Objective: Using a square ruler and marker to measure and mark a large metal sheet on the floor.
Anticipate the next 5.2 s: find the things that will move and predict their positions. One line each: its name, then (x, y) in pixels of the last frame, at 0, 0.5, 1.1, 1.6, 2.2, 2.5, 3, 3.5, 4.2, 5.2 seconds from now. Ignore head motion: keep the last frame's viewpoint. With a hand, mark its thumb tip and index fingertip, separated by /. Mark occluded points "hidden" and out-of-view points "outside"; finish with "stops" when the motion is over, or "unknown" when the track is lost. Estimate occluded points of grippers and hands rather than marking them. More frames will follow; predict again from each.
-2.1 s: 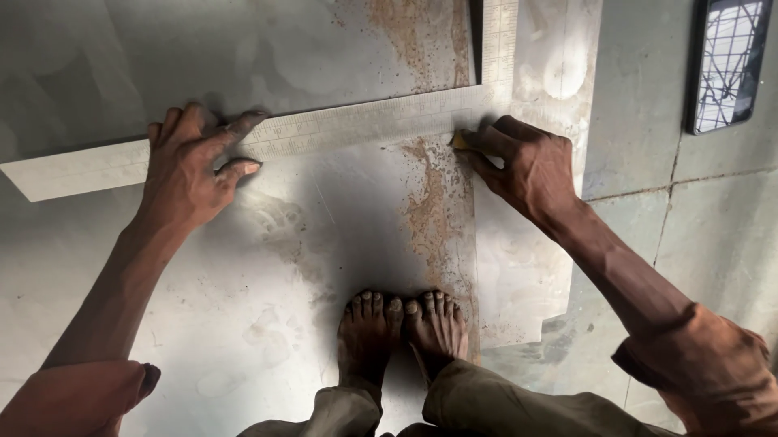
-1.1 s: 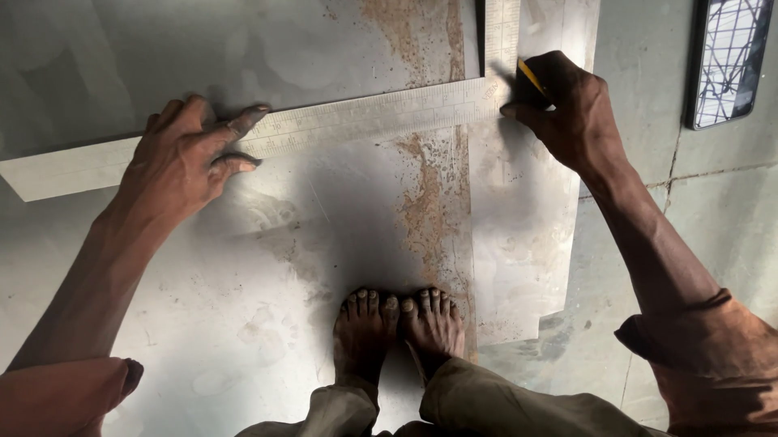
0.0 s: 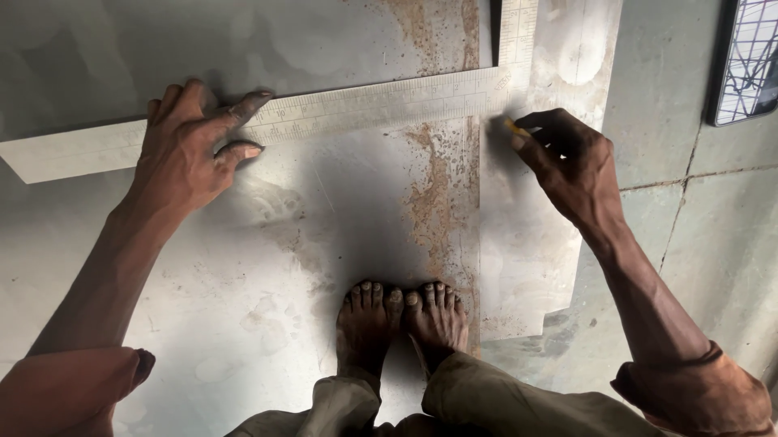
steel L-shaped square ruler: (362, 106) (360, 105) (357, 101) (358, 110) (358, 115) (305, 116) (263, 114) (279, 124) stops
flat yellow scriber blade: (517, 130) (459, 137) (459, 176) (453, 135) (498, 202) (493, 39) (450, 39) (452, 138) (456, 246) (387, 144)
left hand: (253, 157)/(264, 105) (254, 156)/(263, 105) (257, 158)/(257, 108) (256, 160)/(260, 112) (259, 161)/(262, 111) (202, 164)/(198, 116) (174, 177)/(165, 130) (175, 177)/(172, 128) (176, 173)/(171, 129) (182, 172)/(182, 121)
right hand: (517, 140)/(520, 129) (462, 147)/(464, 121) (466, 193)/(478, 195) (457, 147)/(456, 128) (480, 205)/(499, 194) (470, 72)/(484, 53) (446, 94)/(461, 41) (454, 144)/(452, 123) (460, 247)/(465, 244) (396, 152)/(397, 140)

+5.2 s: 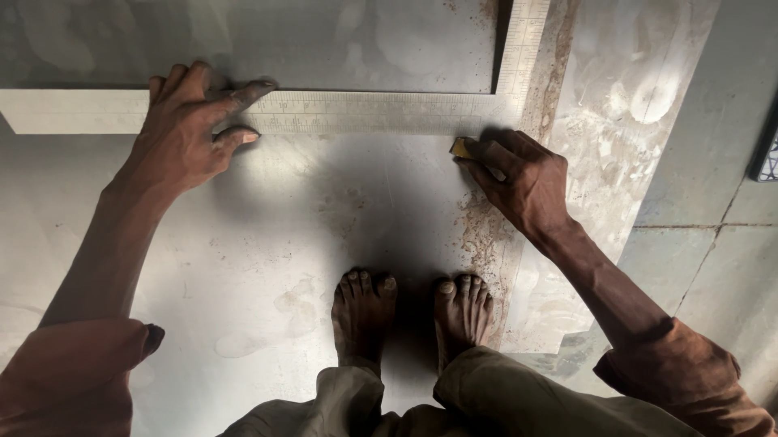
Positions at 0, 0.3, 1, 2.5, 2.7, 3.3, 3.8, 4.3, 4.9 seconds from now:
flat yellow scriber blade: (463, 149) (464, 146) (464, 147) (444, 161) (444, 148) (440, 226) (444, 147) (449, 151) (441, 168)
right hand: (470, 159)/(473, 147) (481, 161)/(486, 158) (468, 159)/(477, 146) (460, 182)/(452, 181) (452, 158)/(454, 146) (445, 224)/(438, 216) (455, 157)/(455, 144) (462, 168)/(453, 153) (444, 176)/(443, 175)

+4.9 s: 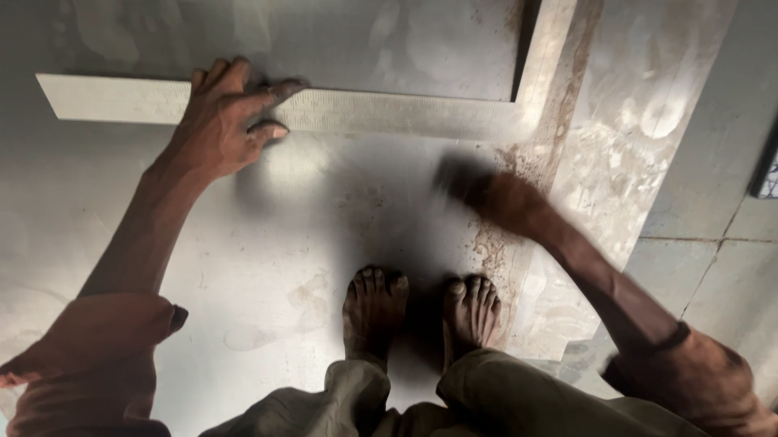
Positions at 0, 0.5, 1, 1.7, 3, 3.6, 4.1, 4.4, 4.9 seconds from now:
flat yellow scriber blade: (458, 175) (452, 189) outside outside (452, 157) (427, 268) (451, 149) (445, 152) (433, 146)
right hand: (461, 183)/(459, 183) (460, 205)/(451, 192) outside outside (456, 168)/(462, 153) (443, 232)/(450, 230) (457, 164)/(466, 153) (455, 165)/(460, 164) (438, 159)/(445, 147)

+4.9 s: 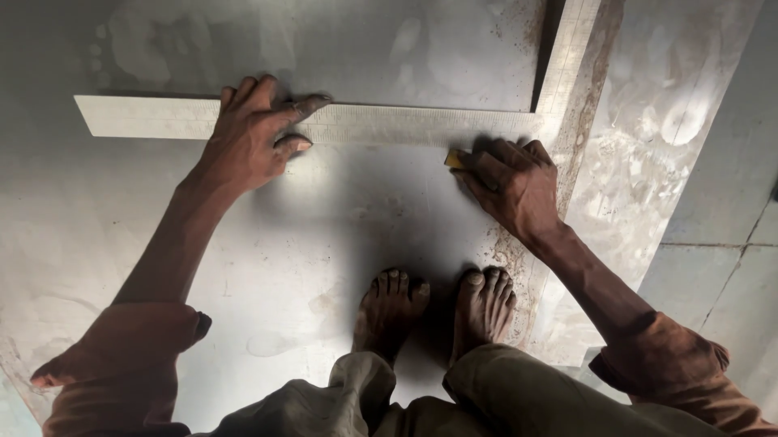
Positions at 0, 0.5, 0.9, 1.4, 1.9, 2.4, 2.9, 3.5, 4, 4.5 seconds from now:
steel L-shaped square ruler: (406, 125) (408, 125) (407, 127) (405, 129) (411, 126) (412, 129) (410, 126) (412, 128) (409, 130) (359, 119)
flat yellow scriber blade: (456, 160) (451, 242) (457, 164) (436, 260) (428, 206) (441, 166) (440, 159) (441, 161) (465, 234) (531, 95)
left hand: (308, 153)/(319, 109) (310, 153)/(318, 110) (308, 153)/(322, 110) (312, 155)/(327, 109) (311, 153)/(322, 110) (313, 152)/(323, 108) (312, 151)/(330, 107) (312, 151)/(328, 108) (313, 153)/(329, 106) (263, 150)/(271, 104)
right hand: (461, 173)/(468, 161) (464, 228)/(472, 230) (461, 175)/(467, 162) (450, 253)/(463, 254) (436, 218)/(436, 201) (443, 175)/(456, 165) (446, 173)/(454, 170) (446, 173)/(453, 164) (485, 233)/(486, 226) (514, 115)/(517, 94)

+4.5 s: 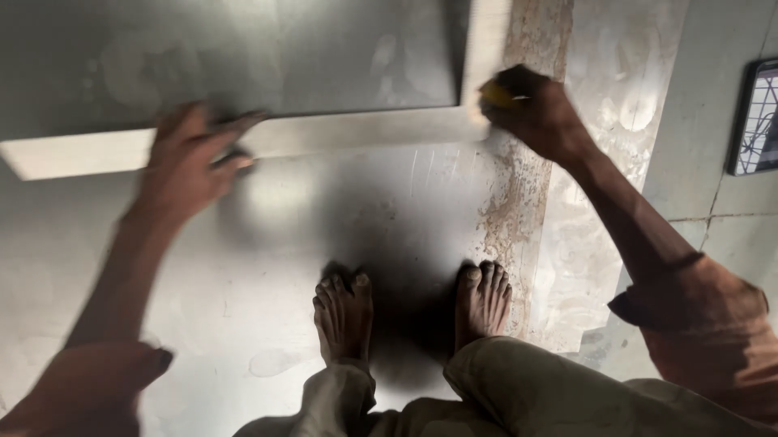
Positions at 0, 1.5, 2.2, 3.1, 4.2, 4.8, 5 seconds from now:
steel L-shaped square ruler: (340, 131) (276, 144) (276, 141) (281, 147) stops
flat yellow scriber blade: (497, 96) (380, 179) (368, 194) (384, 281) (367, 176) (367, 172) (359, 247)
left hand: (250, 169)/(254, 124) (180, 180)/(190, 135) stops
right hand: (484, 115)/(485, 96) (399, 188)/(389, 171) (390, 207)/(380, 200) (391, 248)/(403, 248) (375, 191)/(369, 179) (396, 190)/(395, 184) (377, 214)/(372, 203)

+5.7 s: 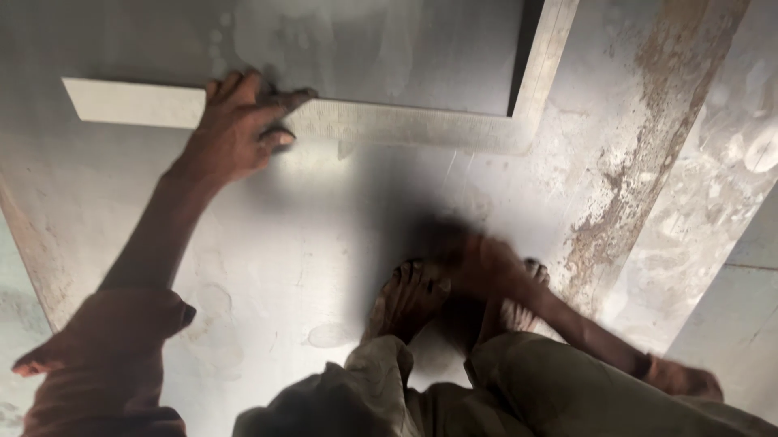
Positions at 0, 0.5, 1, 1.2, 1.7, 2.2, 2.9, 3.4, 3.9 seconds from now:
steel L-shaped square ruler: (387, 124) (386, 127) (389, 121) (386, 122) (391, 131) (447, 154) (526, 150) stops
flat yellow scriber blade: (445, 199) (448, 164) (449, 216) (450, 161) (435, 278) (661, 204) (661, 203) (660, 199) (665, 205)
left hand: (289, 144)/(307, 104) (290, 148)/(310, 106) (292, 145)/(310, 104) (289, 147)/(308, 104) (291, 149)/(312, 106) (306, 170)/(339, 117) (376, 161)/(406, 120) (381, 155)/(409, 116) (380, 155)/(405, 121)
right hand: (475, 194)/(485, 194) (452, 176)/(458, 166) (456, 205)/(459, 201) (456, 179)/(456, 168) (464, 248)/(461, 232) (681, 180)/(677, 188) (664, 192)/(675, 184) (665, 192)/(672, 186) (671, 188)/(676, 183)

